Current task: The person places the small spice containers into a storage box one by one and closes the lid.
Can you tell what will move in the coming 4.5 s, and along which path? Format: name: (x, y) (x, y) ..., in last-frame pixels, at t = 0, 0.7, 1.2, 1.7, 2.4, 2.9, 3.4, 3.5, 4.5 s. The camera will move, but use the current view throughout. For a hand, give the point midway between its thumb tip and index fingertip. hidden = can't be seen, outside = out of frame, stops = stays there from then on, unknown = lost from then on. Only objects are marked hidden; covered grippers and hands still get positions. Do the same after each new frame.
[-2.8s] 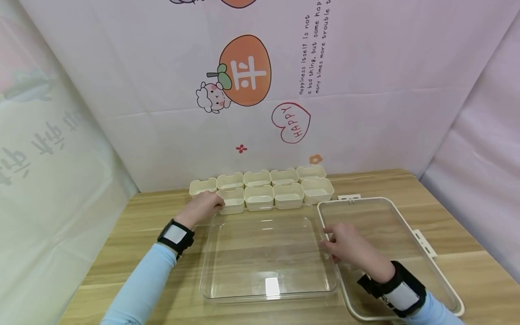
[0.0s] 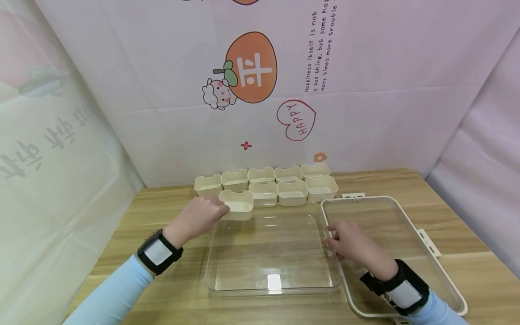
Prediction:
small cream spice container: (237, 205) (242, 215) (241, 218) (240, 220) (237, 221) stops
left hand: (225, 213) (230, 223) (228, 226) (227, 229) (225, 230) (227, 231) (229, 231) (230, 231) (245, 205)

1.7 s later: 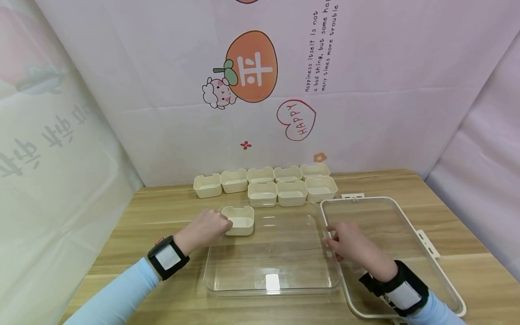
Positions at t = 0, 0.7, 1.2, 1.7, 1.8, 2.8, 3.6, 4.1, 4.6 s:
left hand: (226, 229) (224, 230) (226, 231) (228, 231) (229, 231) (244, 205) (255, 192) (257, 198) (251, 194)

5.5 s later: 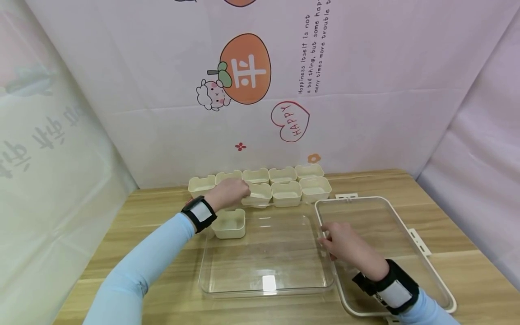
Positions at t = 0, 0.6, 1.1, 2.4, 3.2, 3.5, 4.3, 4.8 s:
small cream spice container: (258, 194) (256, 192) (255, 189) (263, 197) (271, 206) (274, 209) (272, 217) (270, 220)
left hand: (245, 197) (242, 197) (242, 197) (250, 204) (261, 215) (263, 219) (258, 223) (256, 225)

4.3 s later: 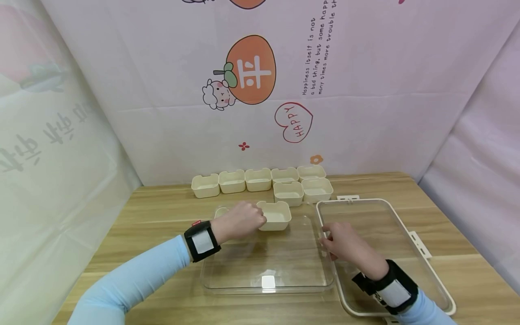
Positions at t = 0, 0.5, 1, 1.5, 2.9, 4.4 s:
small cream spice container: (274, 216) (272, 219) (269, 219) (266, 220) stops
left hand: (260, 221) (258, 223) (257, 223) (255, 224) (261, 220) (283, 195)

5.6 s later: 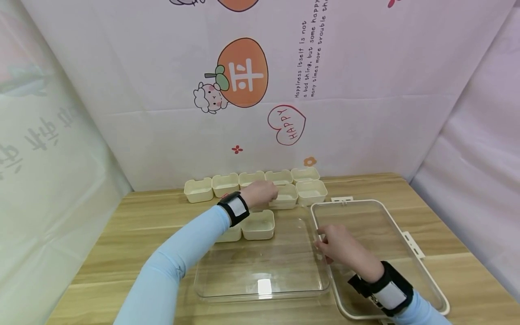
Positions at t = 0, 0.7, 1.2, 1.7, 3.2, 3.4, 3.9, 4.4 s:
small cream spice container: (284, 197) (283, 195) (283, 192) (283, 189) (291, 202) (291, 205) (294, 211) (296, 215)
left hand: (273, 197) (272, 200) (273, 199) (269, 197) (275, 210) (276, 213) (280, 219) (280, 222)

